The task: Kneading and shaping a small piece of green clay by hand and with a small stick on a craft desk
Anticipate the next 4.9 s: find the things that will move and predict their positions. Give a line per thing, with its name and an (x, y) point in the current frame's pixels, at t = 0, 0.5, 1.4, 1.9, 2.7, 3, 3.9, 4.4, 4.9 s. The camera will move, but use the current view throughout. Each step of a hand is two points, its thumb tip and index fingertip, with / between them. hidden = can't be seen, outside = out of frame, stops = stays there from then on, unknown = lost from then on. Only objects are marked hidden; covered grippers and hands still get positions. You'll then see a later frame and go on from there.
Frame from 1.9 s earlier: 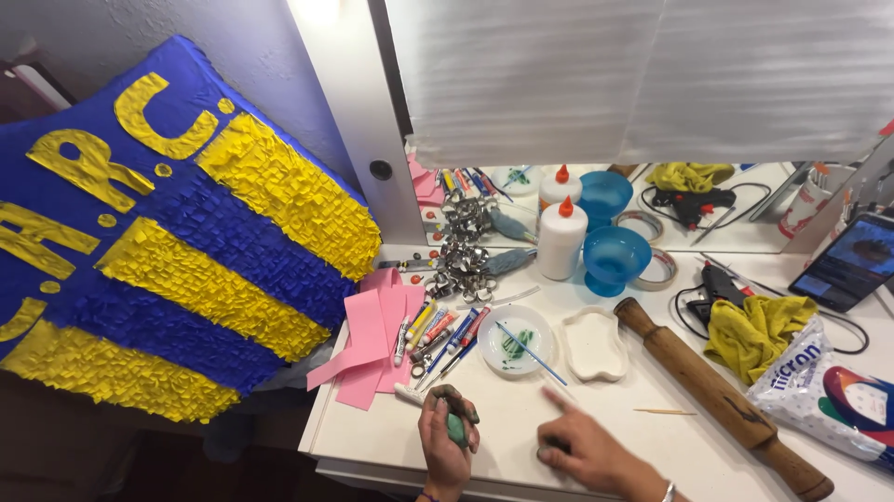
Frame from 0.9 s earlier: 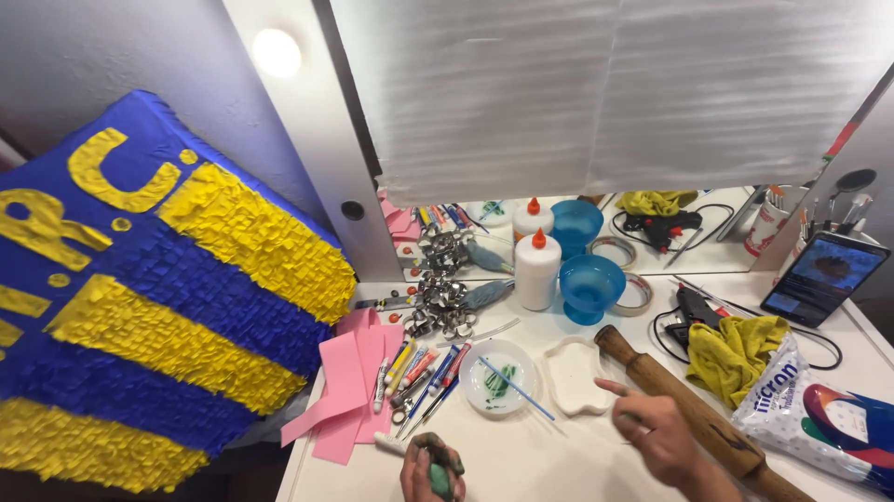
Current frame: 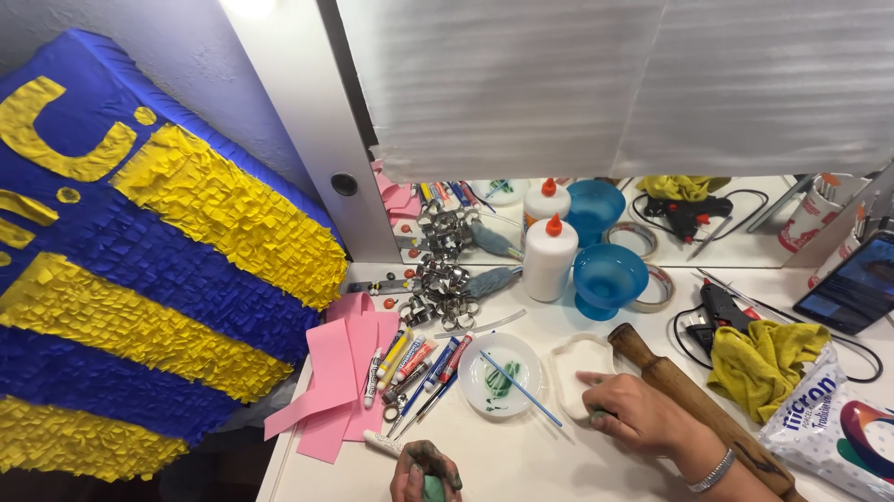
wooden toothpick: (659, 455) (659, 455) (659, 455) (659, 455) (659, 457) (651, 457) (648, 427) hidden hidden
right hand: (590, 421)/(605, 417) (607, 383)/(589, 361) (579, 394)/(562, 373) (606, 374)/(589, 353) (688, 480)/(677, 453) (674, 471)/(675, 460) (679, 446)/(674, 445) outside outside

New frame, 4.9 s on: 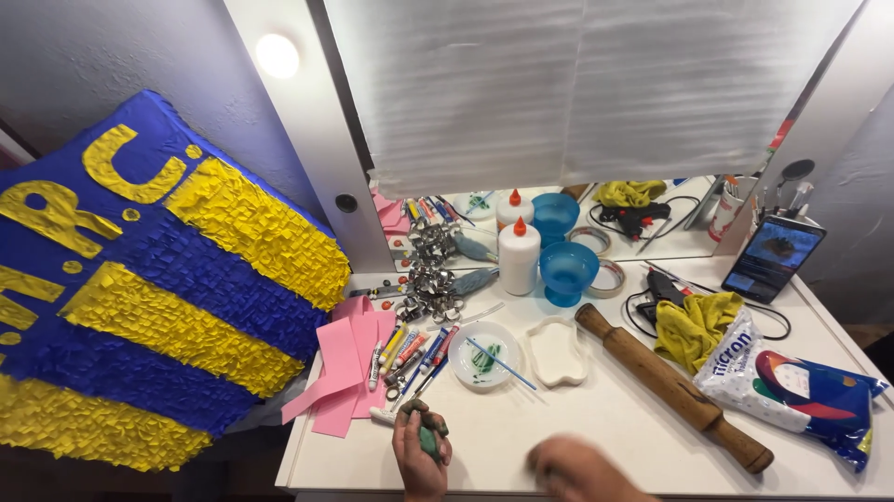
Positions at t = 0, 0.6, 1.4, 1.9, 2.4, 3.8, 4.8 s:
green clay lump: (429, 442) (429, 441) (428, 441) (430, 440) (429, 439) (415, 442) (500, 418)
thin blue paintbrush: (501, 364) (501, 364) (501, 364) (504, 364) (504, 363) (500, 362) (473, 365)
left hand: (415, 412)/(427, 409) (416, 412)/(427, 409) (414, 413)/(427, 410) (416, 413)/(428, 410) (414, 413)/(427, 409) (408, 409)/(418, 406) (451, 385)/(499, 373)
right hand: (543, 458)/(546, 449) (543, 437)/(565, 397) (510, 442)/(529, 427) (498, 439)/(518, 423) unknown

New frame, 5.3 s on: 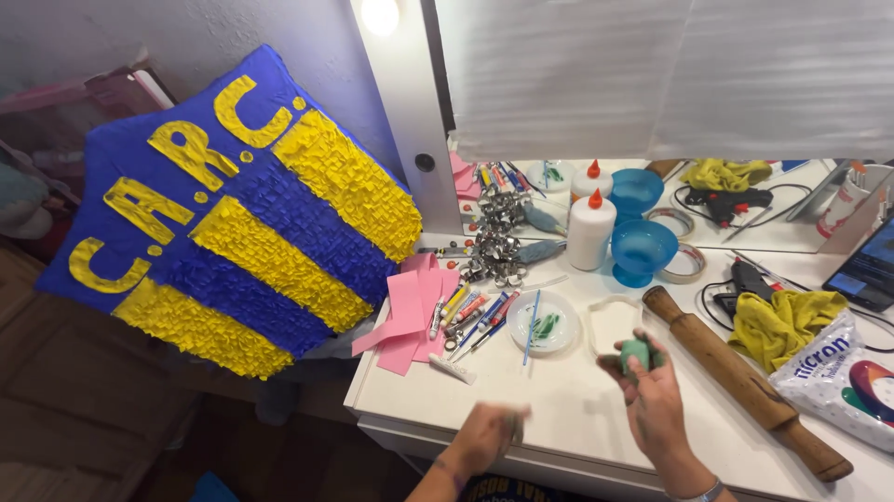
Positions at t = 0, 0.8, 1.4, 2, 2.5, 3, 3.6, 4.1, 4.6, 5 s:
green clay lump: (634, 357) (628, 397) (623, 428) (591, 392) (613, 405) (608, 422) (624, 414) (612, 399) (600, 385) (609, 393)
left hand: (519, 404)/(520, 445) (403, 372)/(441, 402) (466, 359)/(489, 372) (552, 342)/(603, 340) (591, 342)/(650, 355) (566, 365)/(633, 362) (572, 338)/(662, 348) (572, 339)/(645, 340) (552, 323)/(620, 300) (573, 344)/(627, 292)
right hand: (634, 360)/(635, 335) outside (597, 431)/(592, 398) (620, 428)/(577, 374) (668, 372)/(614, 325) (616, 338)/(586, 331) (628, 350)/(566, 312) (625, 389)/(577, 326) (657, 346)/(606, 296) (714, 369)/(648, 301)

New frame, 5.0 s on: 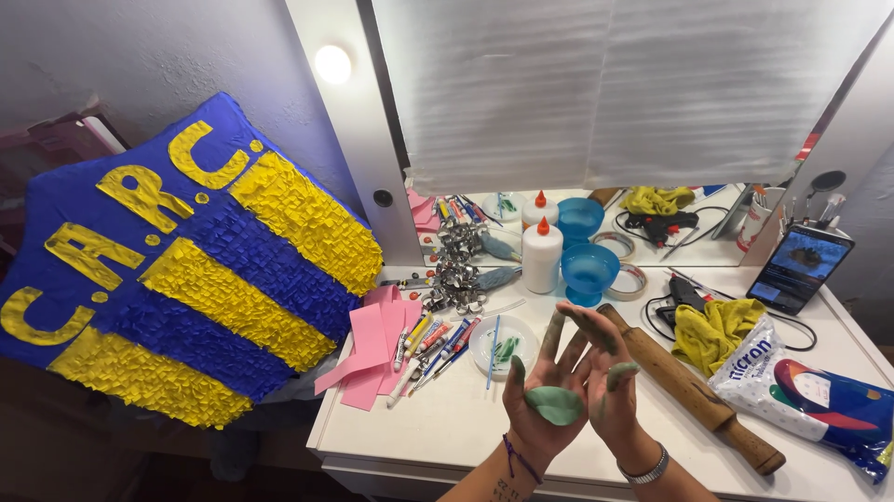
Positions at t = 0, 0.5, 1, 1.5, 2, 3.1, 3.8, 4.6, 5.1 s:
green clay lump: (553, 404) (580, 413) (582, 415) (584, 417) hidden hidden (583, 394) (586, 400) (588, 405)
left hand: (516, 361)/(563, 309) (566, 379)/(601, 349) (521, 364)/(555, 322) (523, 348)/(549, 310) (546, 370)/(583, 334) (533, 350)/(565, 325) (525, 334)/(561, 306) (567, 405)/(613, 379) (519, 368)/(585, 333)
right hand: (633, 370)/(578, 315) (580, 345)/(581, 289) (555, 362)/(583, 310) (592, 331)/(565, 302) (585, 327)/(599, 301) (583, 411)/(581, 332) (624, 368)/(595, 309) (552, 378)/(596, 319) (617, 344)/(610, 280)

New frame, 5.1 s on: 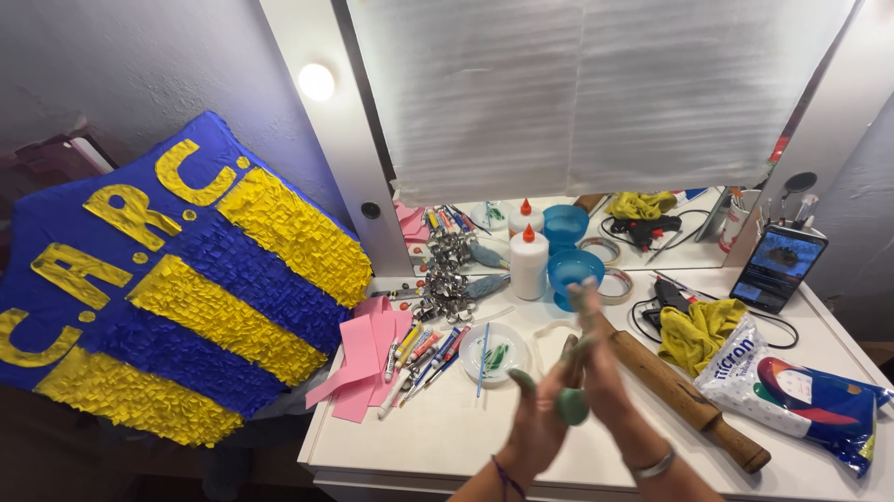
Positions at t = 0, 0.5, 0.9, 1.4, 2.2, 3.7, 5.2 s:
green clay lump: (571, 406) (552, 423) (575, 419) (577, 408) hidden (565, 426) hidden
left hand: (504, 372)/(568, 337) (512, 372)/(521, 314) (555, 380)/(559, 337) (562, 373)/(576, 345) (533, 385)/(590, 391) (542, 375)/(583, 369) (513, 365)/(569, 354)
right hand: (595, 345)/(590, 283) (560, 404)/(569, 331) (611, 399)/(611, 328) (585, 391)/(564, 326) (569, 412)/(536, 356) (558, 386)/(555, 325) (543, 412)/(527, 357)

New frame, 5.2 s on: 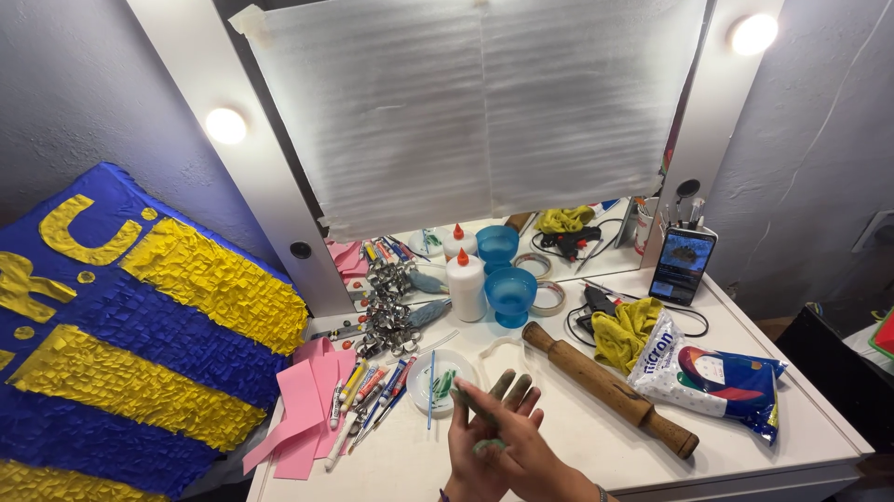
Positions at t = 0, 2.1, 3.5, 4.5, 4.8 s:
right hand: (484, 437)/(464, 383) (475, 452)/(488, 389) (481, 434)/(461, 369) (465, 501)/(433, 408) (448, 475)/(430, 410)

